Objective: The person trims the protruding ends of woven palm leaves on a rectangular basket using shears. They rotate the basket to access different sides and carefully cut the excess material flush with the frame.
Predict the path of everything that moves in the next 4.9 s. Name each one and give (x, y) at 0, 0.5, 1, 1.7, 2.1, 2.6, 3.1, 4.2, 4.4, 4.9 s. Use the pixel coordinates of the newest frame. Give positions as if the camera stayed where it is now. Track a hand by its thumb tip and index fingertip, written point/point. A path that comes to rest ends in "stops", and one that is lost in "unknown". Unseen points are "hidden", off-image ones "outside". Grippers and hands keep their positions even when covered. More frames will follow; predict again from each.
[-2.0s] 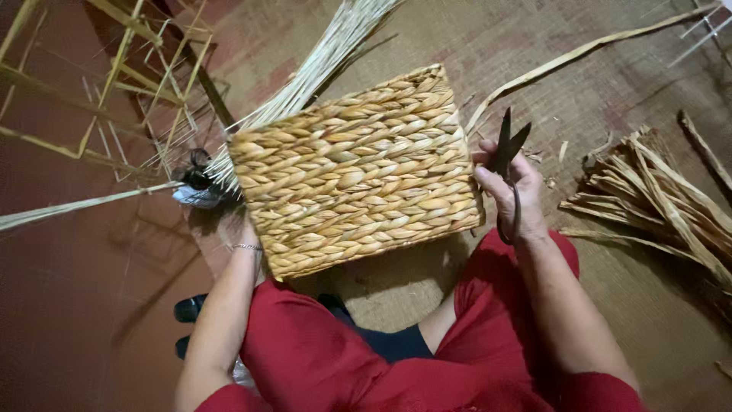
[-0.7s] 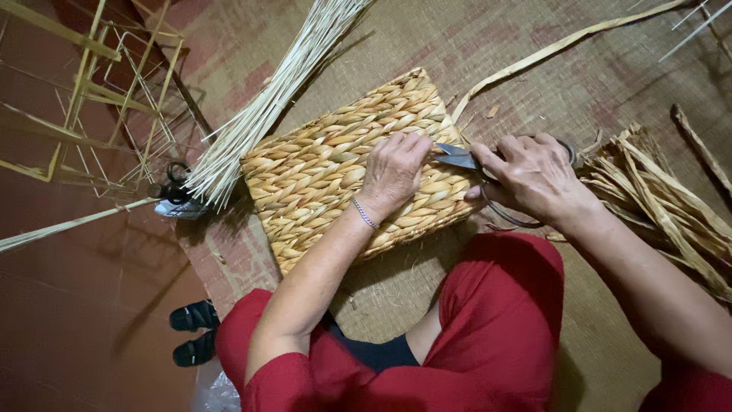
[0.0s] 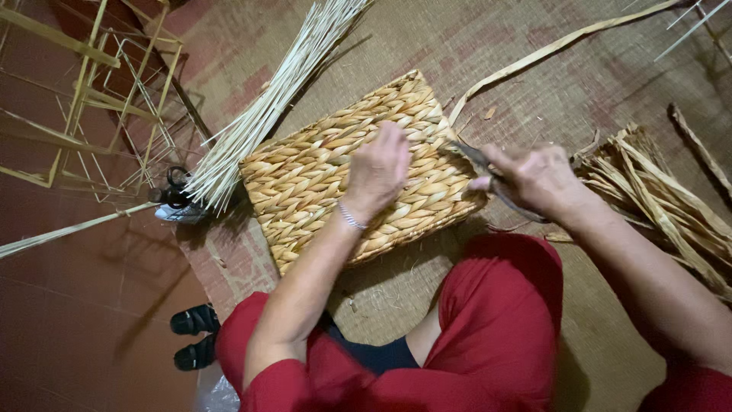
rectangular woven basket: (359, 172) (359, 172) (362, 174) (370, 139) (362, 162) (391, 187) (375, 207) (375, 218) (376, 219) (369, 211)
large dark metal shears: (496, 175) (501, 116) (491, 105) (522, 162) (521, 183) (539, 214) (537, 236) (522, 253) (538, 230) (498, 178)
left hand: (401, 142)/(400, 141) (225, 160)/(201, 153) (243, 161)/(246, 164) (271, 212)/(260, 208) (265, 246)/(256, 242) (276, 248)/(270, 257) (265, 274)/(261, 281) (450, 199)/(458, 176) (444, 211)/(452, 189) (434, 233)/(447, 194)
right hand: (472, 180)/(484, 153) (485, 117)/(487, 103) (477, 99)/(477, 94) (507, 150)/(507, 139) (511, 183)/(506, 172) (521, 213)/(522, 208) (513, 238)/(517, 217) (502, 261)/(524, 228) (507, 229)/(534, 193) (463, 193)/(503, 149)

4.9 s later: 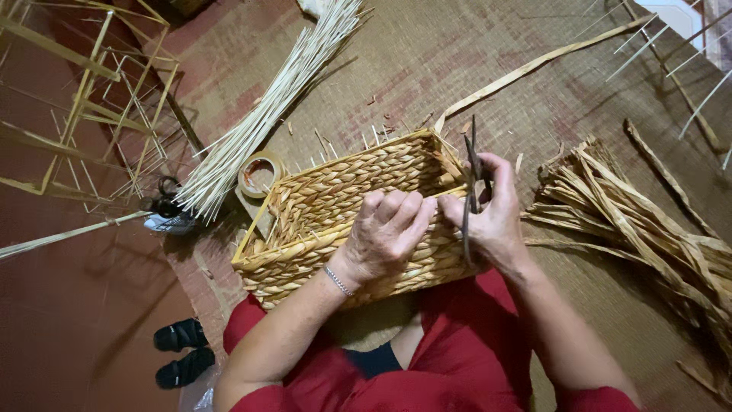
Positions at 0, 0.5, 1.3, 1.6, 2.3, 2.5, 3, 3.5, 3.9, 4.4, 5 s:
rectangular woven basket: (359, 217) (357, 218) (345, 221) (350, 224) (353, 223) (354, 220) (357, 222) (360, 227) stops
large dark metal shears: (474, 183) (477, 175) (458, 166) (451, 165) (458, 155) (470, 155) (462, 161) (460, 167) (463, 160) (461, 153) (463, 153)
left hand: (418, 233)/(428, 197) (416, 233)/(414, 198) (368, 229)/(384, 198) (385, 232)/(388, 201) (340, 229)/(342, 196) (340, 231)/(343, 198) (343, 239)/(347, 207) (346, 237)/(351, 208) (306, 232)/(302, 211) (296, 242)/(295, 217) (288, 260)/(290, 230)
right hand: (443, 197)/(476, 157) (442, 192)/(479, 152) (408, 196)/(457, 137) (410, 191)/(452, 137) (414, 183)/(455, 133) (433, 175)/(475, 136) (429, 176)/(459, 146) (429, 176)/(460, 147) (430, 174)/(462, 147) (433, 171)/(463, 143) (439, 169)/(468, 146)

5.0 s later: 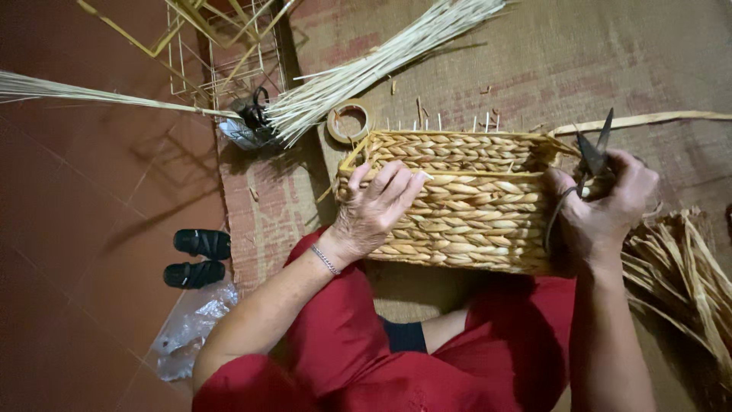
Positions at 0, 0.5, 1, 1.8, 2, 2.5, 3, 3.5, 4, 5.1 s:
large dark metal shears: (594, 172) (602, 187) (529, 185) (526, 184) (527, 182) (523, 192) (523, 191) (523, 191) (527, 195) (522, 199)
left hand: (398, 203)/(418, 175) (398, 196)/(417, 173) (398, 192)/(413, 174) (412, 183)/(429, 160) (404, 200)/(418, 173) (402, 210)/(417, 177) (415, 209)/(430, 180) (414, 214)/(428, 184) (372, 198)/(377, 175) (392, 216)/(380, 183)
right hand: (559, 180)/(604, 167) (562, 181)/(595, 169) (494, 193)/(522, 164) (490, 196)/(519, 165) (490, 194)/(520, 163) (488, 202)/(517, 173) (487, 202)/(516, 171) (486, 200)/(518, 173) (490, 200)/(520, 179) (490, 202)/(517, 184)

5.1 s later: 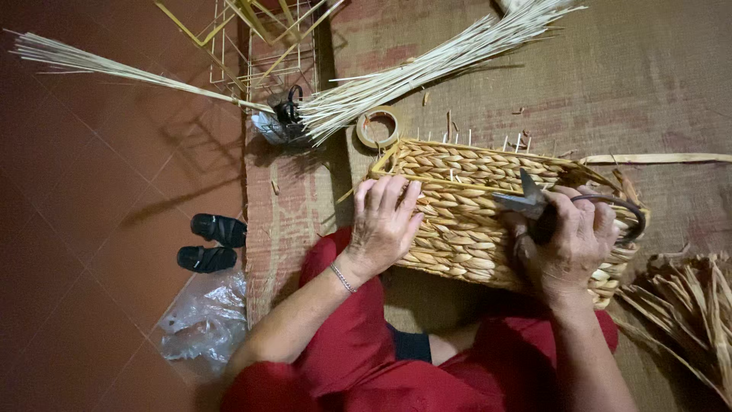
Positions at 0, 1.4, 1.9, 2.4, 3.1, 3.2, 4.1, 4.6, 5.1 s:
rectangular woven basket: (503, 220) (499, 221) (499, 222) (496, 220) (490, 221) (480, 228) (468, 190) (458, 194) (446, 188)
large dark metal shears: (556, 213) (556, 215) (557, 218) (554, 213) (662, 261) (659, 278) (598, 250) (622, 256) (590, 292)
left hand: (423, 215)/(417, 180) (394, 207)/(390, 179) (387, 193)/(398, 175) (384, 196)/(400, 179) (370, 196)/(373, 181) (360, 191)/(377, 186) (383, 239)/(394, 191) (382, 243)/(389, 208) (375, 235)/(377, 196)
right hand: (522, 213)/(553, 197) (520, 220)/(550, 201) (522, 219)/(551, 208) (522, 219)/(550, 199) (612, 252)/(639, 243) (641, 257)/(640, 257) (615, 240)/(581, 226) (613, 244)/(603, 236) (567, 305)/(594, 277)

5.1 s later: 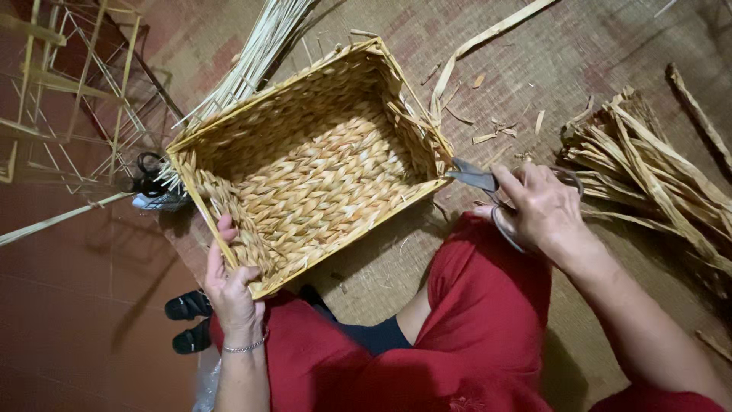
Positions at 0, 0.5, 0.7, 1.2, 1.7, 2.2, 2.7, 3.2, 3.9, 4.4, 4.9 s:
rectangular woven basket: (313, 167) (358, 168) (357, 171) (352, 176) (354, 171) (355, 174) (357, 171) (357, 174) stops
large dark metal shears: (501, 190) (525, 196) (533, 214) (522, 250) (519, 249) (517, 248) (553, 231) (529, 184) stops
left hand: (255, 270)/(236, 231) (288, 264)/(278, 227) (291, 258)/(270, 228) (464, 193)/(453, 164) (469, 195)/(461, 190) (466, 195)/(459, 193) (414, 171)/(412, 157) (468, 196)/(468, 196) (478, 197)/(470, 201) (483, 193)/(471, 198) (479, 197)/(469, 198)
right hand: (484, 215)/(499, 171) (508, 188)/(501, 207) (546, 192)/(504, 213) (522, 227)/(488, 247) (520, 223)/(489, 252) (518, 214)/(486, 251) (532, 224)/(518, 224) (494, 200)/(507, 178) (502, 203)/(509, 182) stops

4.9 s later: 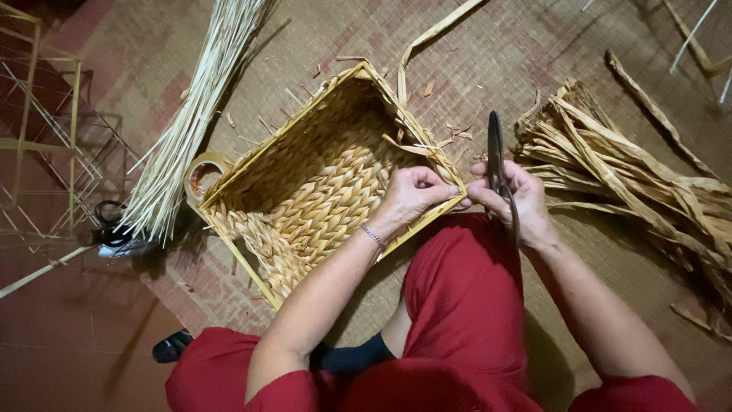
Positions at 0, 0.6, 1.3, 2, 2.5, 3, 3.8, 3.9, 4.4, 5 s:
large dark metal shears: (498, 174) (510, 182) (489, 201) (484, 200) (488, 197) (460, 225) (433, 175) (438, 163) (425, 165) (417, 160)
left hand: (452, 190)/(444, 192) (439, 173)/(428, 171) (421, 157)/(420, 158) (424, 159)/(423, 161) (420, 163)/(420, 164) (413, 181)/(420, 183) (377, 130)/(385, 134) (391, 135)/(393, 134) (405, 132)/(405, 141) (406, 136)/(407, 145)
right hand: (474, 190)/(476, 170) (488, 187)/(484, 172) (482, 173)/(466, 213) (463, 176)/(474, 215) (471, 164)/(499, 214) (450, 243)/(449, 186) (424, 197)/(429, 183) (440, 174)/(444, 193) (405, 148)/(443, 200) (395, 141)/(428, 192)

